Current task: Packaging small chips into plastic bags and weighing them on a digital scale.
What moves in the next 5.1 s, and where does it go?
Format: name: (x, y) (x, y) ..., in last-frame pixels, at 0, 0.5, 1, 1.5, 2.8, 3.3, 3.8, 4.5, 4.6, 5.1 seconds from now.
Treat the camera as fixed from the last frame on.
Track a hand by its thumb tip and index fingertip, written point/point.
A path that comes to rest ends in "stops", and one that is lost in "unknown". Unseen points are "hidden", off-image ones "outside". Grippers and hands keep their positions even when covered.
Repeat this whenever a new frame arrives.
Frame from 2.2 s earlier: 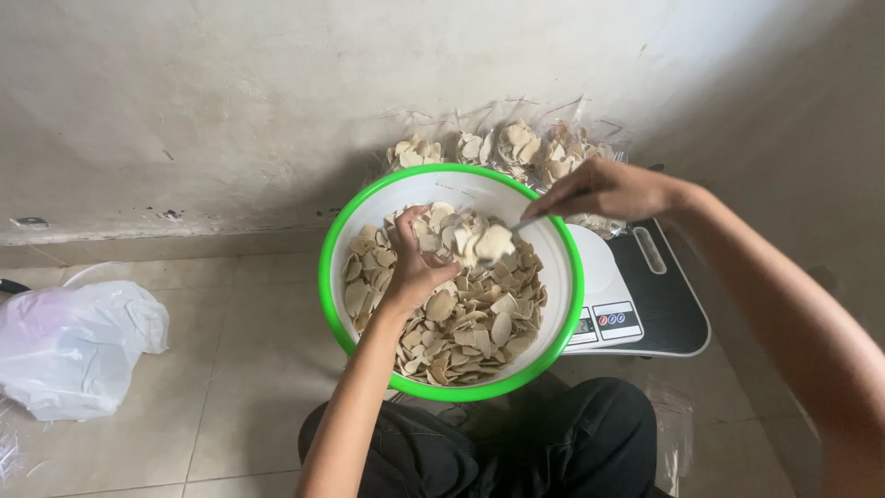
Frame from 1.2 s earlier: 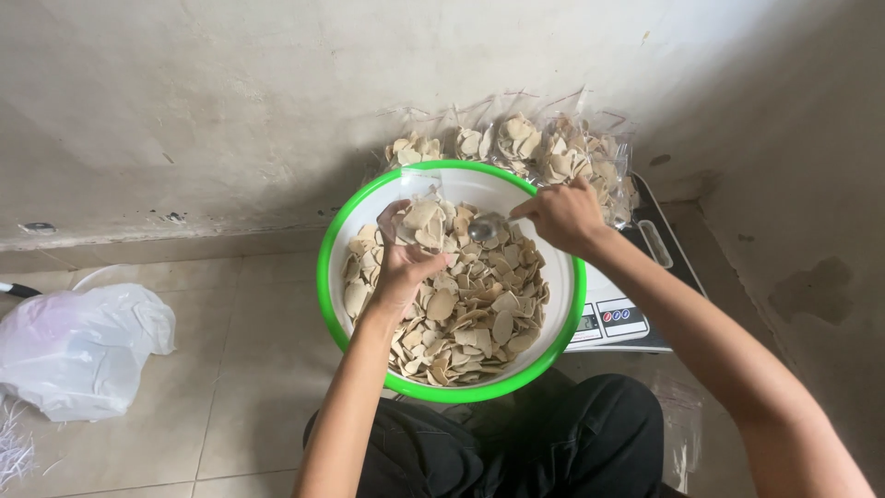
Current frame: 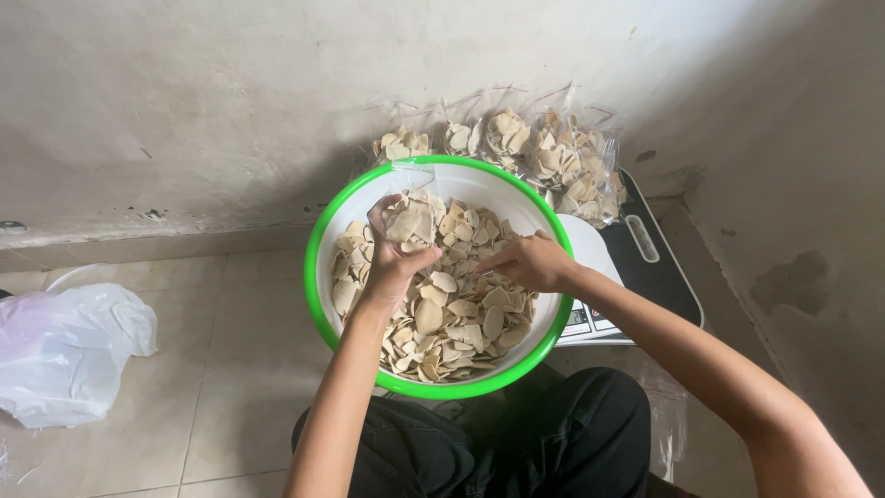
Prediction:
metal spoon: (480, 270) (513, 241) (477, 149) (487, 279) (479, 282) stops
clear plastic bag of chips: (411, 220) (415, 221) (426, 221) (423, 225) (437, 229) (440, 231) (436, 241) (443, 247) stops
left hand: (446, 254)/(400, 197) (450, 254)/(405, 194) (456, 261)/(414, 197) (453, 262)/(413, 197) (444, 241)/(430, 222) (462, 261)/(436, 219) (460, 269)/(447, 239) (459, 269)/(451, 235) (460, 272)/(450, 232) (466, 269)/(459, 228)
right hand: (501, 271)/(483, 272) (548, 230)/(523, 234) (521, 147)/(498, 140) (512, 271)/(496, 271) (453, 226)/(449, 221) (449, 231)/(452, 214) (447, 233)/(450, 221) (453, 227)/(461, 216) (455, 223)/(461, 217) (479, 181)/(483, 182)

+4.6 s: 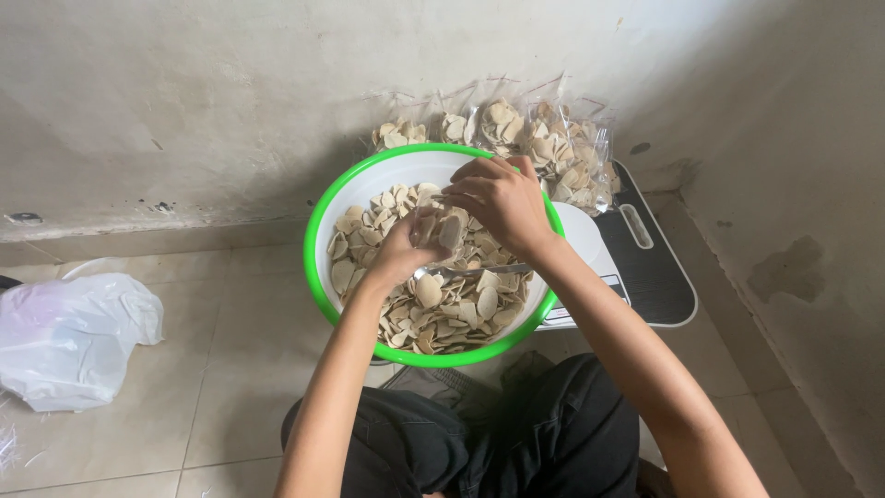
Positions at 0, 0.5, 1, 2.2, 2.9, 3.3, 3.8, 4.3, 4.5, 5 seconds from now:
clear plastic bag of chips: (440, 228) (440, 230) (438, 228) (452, 228) (416, 256) (438, 264) (443, 265) (472, 247) (476, 244) (476, 229)
left hand: (452, 252)/(442, 215) (458, 249)/(451, 211) (454, 234)/(441, 205) (453, 213)/(443, 200) (411, 248)/(419, 240) (434, 256)/(437, 248) (442, 260)/(444, 249) (470, 237)/(471, 230) (483, 232)/(478, 221) (476, 239)/(468, 212)
right hand: (445, 200)/(451, 196) (468, 161)/(473, 163) (486, 164)/(485, 163) (472, 192)/(472, 197) (613, 309)/(610, 296) (602, 308)/(602, 292) (592, 300)/(596, 287) (515, 274)/(510, 217) (481, 248)/(496, 247) (502, 223)/(502, 219)

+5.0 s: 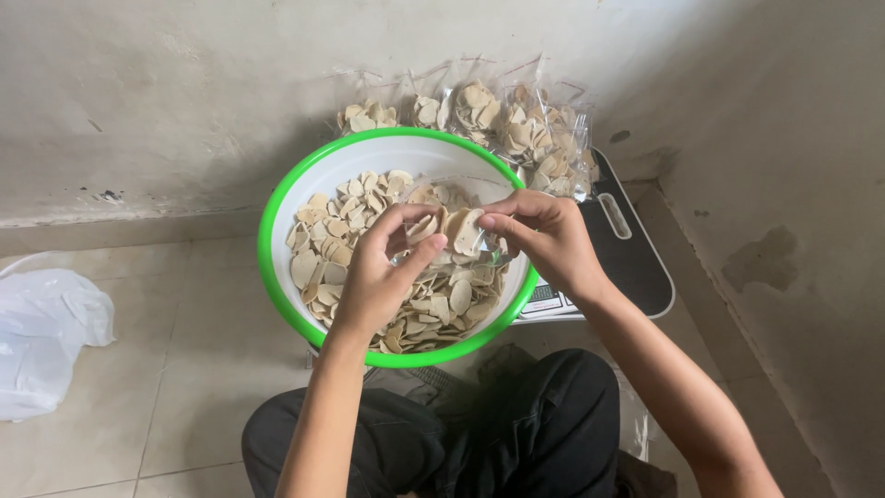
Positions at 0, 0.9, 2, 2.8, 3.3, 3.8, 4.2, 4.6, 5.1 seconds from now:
clear plastic bag of chips: (451, 230) (465, 231) (555, 227) (552, 226) (552, 226) (552, 226) (555, 224) (575, 178) (420, 229)
right hand: (479, 224)/(479, 219) (493, 236)/(500, 224) (566, 239)/(569, 243) (629, 375)/(621, 373) (617, 363)/(609, 360) (612, 212)/(603, 246) (580, 217)/(583, 232) (635, 149)/(636, 163) (455, 167)/(454, 195)

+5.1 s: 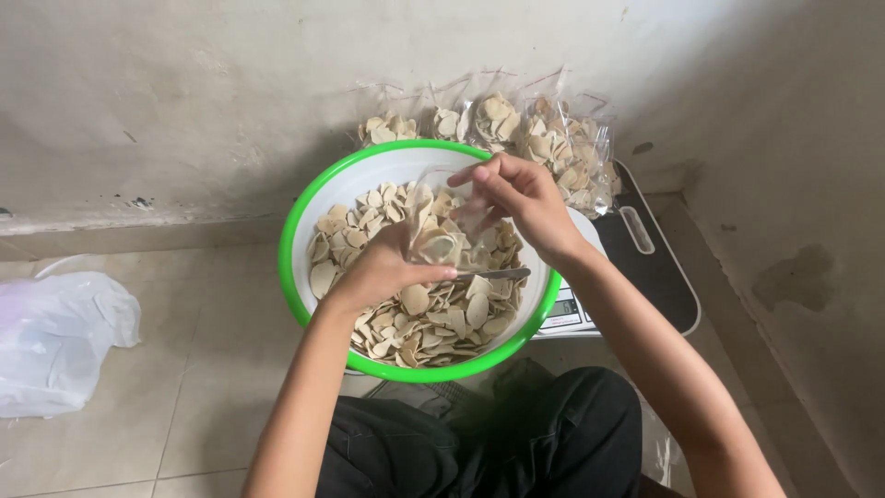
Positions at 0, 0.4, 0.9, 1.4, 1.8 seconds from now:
clear plastic bag of chips: (442, 228) (410, 228) (422, 237) (427, 242) (510, 215)
left hand: (453, 277)/(443, 237) (419, 263)/(405, 234) (443, 274)/(432, 238) (437, 282)/(432, 237) (424, 277)/(412, 217)
right hand: (478, 169)/(476, 196) (483, 280)/(482, 273) (461, 176)/(460, 166) (459, 234)/(464, 226) (550, 192)/(554, 188)

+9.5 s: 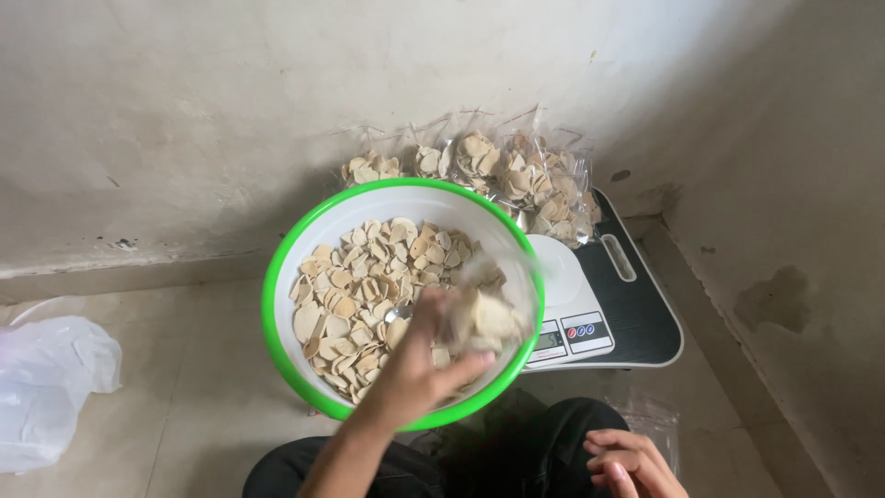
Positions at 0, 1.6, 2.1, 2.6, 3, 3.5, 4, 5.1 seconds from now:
clear plastic bag of chips: (483, 315) (408, 153) hidden hidden hidden hidden hidden hidden
empty clear plastic bag: hidden hidden hidden hidden (683, 421) (527, 452) (489, 461) (465, 432)
left hand: (486, 360)/(477, 310) (439, 160)/(421, 159) (378, 412)/(384, 391) (332, 478)/(339, 459) (354, 475)/(357, 456) unknown

